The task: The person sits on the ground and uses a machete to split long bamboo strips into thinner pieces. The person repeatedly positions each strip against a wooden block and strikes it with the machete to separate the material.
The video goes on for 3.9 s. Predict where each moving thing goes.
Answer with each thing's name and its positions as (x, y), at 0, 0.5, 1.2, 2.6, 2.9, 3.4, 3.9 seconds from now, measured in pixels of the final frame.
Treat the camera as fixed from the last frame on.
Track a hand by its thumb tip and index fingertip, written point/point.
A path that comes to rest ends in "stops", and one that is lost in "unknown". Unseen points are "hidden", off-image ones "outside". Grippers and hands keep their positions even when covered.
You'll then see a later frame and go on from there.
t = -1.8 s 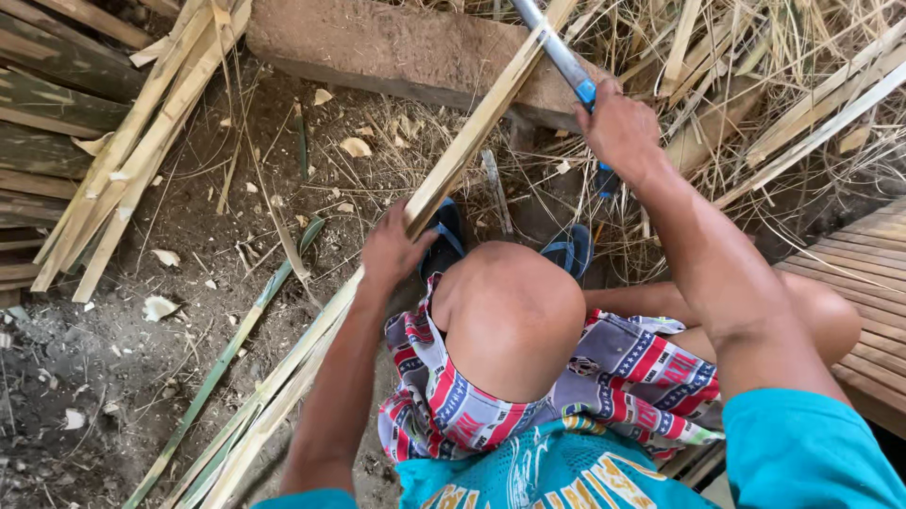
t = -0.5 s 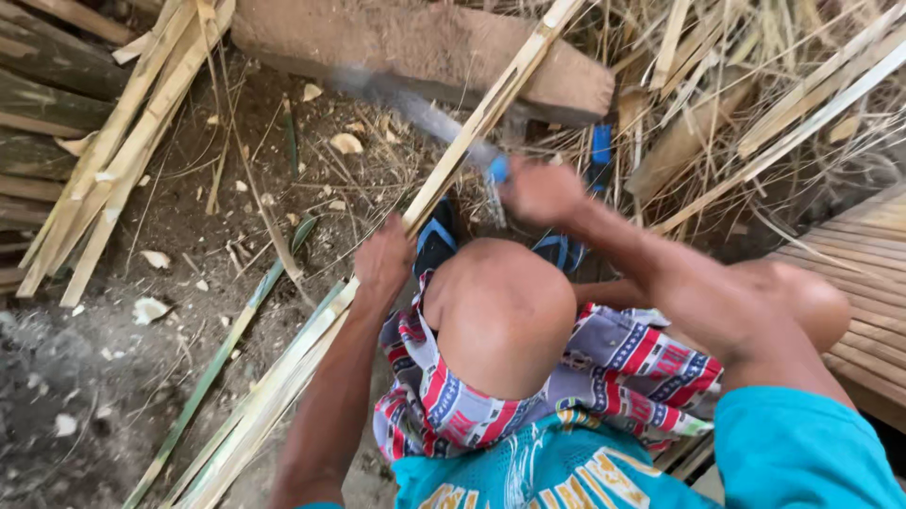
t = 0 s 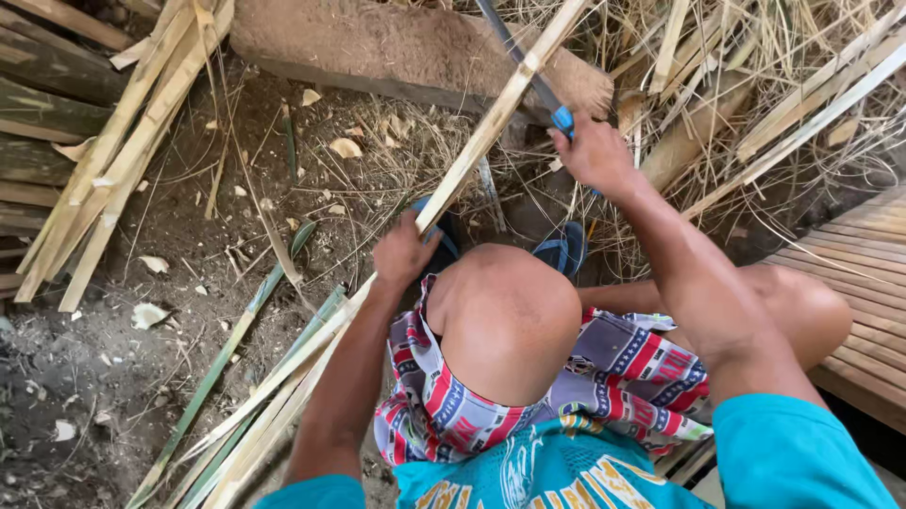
blue-handled machete: (527, 68) (592, 31) (466, 91) (581, 56) (513, 79) (498, 78) (530, 79)
long bamboo strip: (453, 177) (466, 173) (432, 185) (463, 186) stops
thin flat bamboo slat: hidden hidden hidden (432, 101) (413, 136) (397, 122) (439, 54)
left hand: (435, 233)/(412, 215) (430, 228)/(412, 218) (388, 248)/(380, 245) (429, 173)/(390, 132) (398, 184)/(383, 153) (404, 137)/(387, 104) (402, 124)/(381, 100)
right hand: (556, 131)/(576, 121) (600, 80)/(627, 86) (526, 151)/(546, 145) (558, 142)/(556, 145) (530, 170)/(529, 162) (523, 161)/(526, 177) (537, 165)/(528, 182)

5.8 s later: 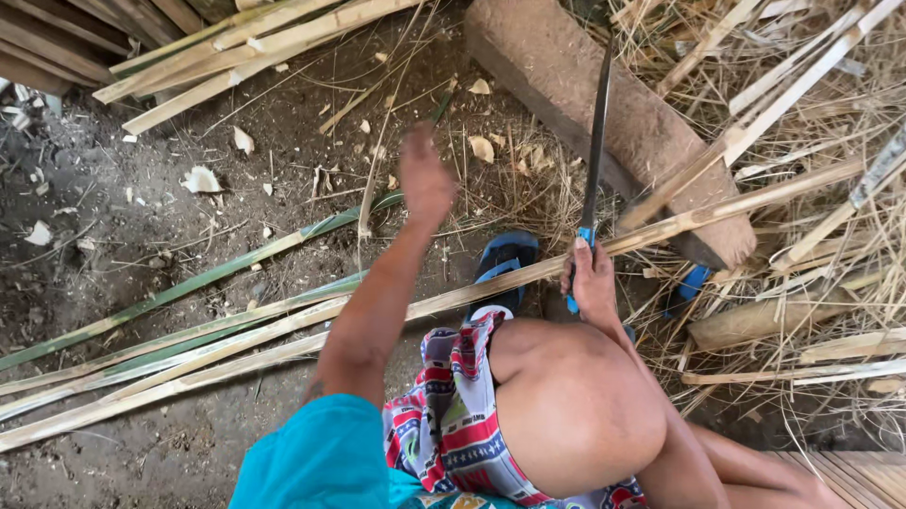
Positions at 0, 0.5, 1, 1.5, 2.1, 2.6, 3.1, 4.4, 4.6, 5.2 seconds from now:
blue-handled machete: (597, 153) (635, 174) (697, 216) (765, 191) (765, 198) (755, 198) (616, 210) (690, 181) (745, 167) (847, 203)
long bamboo strip: (517, 279) (517, 279) (517, 279) (517, 279) (517, 279) (580, 216) (578, 205) (566, 211) (565, 207) (565, 222)
thin tapered bamboo sliver: (377, 153) (530, 85) (636, 149) (687, 93) hidden hidden hidden hidden hidden hidden
left hand: (452, 174)/(429, 129) (489, 165)/(489, 150) (602, 188)/(597, 183) (652, 135)/(642, 130) (773, 159)/(768, 134) (543, 256)/(542, 238) (534, 234)/(531, 226) (521, 252)/(507, 251) (516, 253)/(504, 253) (507, 260)/(497, 253)
right hand: (580, 242)/(571, 255) (610, 263)/(594, 272) (678, 261)/(666, 265) (704, 276)/(677, 281) (703, 271)/(673, 276) (714, 277)/(721, 280) (638, 284)/(658, 290) (687, 265)/(707, 273) (732, 259)/(749, 271) (815, 264)/(816, 274)

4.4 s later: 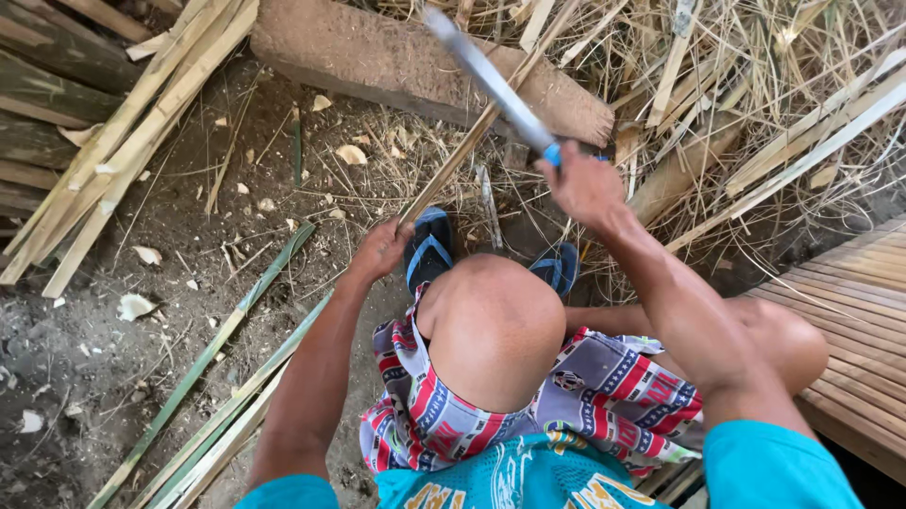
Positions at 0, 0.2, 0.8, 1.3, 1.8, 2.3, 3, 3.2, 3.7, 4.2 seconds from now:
blue-handled machete: (503, 96) (538, 62) (638, 53) (610, 61) (591, 77) (468, 111) (469, 136) (484, 110) (594, 71) (468, 138)
left hand: (409, 228)/(402, 234) (404, 232)/(399, 237) (398, 242)/(390, 240) (382, 249)/(376, 242) (405, 235)/(394, 210) (410, 223)/(404, 221) (403, 229)/(397, 231) (403, 232)/(397, 233) (391, 243)/(384, 239) (390, 246)/(387, 237)
right hand: (538, 169)/(563, 168) (570, 146)/(595, 150) (641, 116)/(653, 125) (611, 126)/(632, 142) (606, 148)/(621, 155) (502, 196)/(527, 190) (523, 192)/(548, 184) (523, 178)/(548, 173) (602, 142)/(619, 153) (525, 195)/(548, 186)

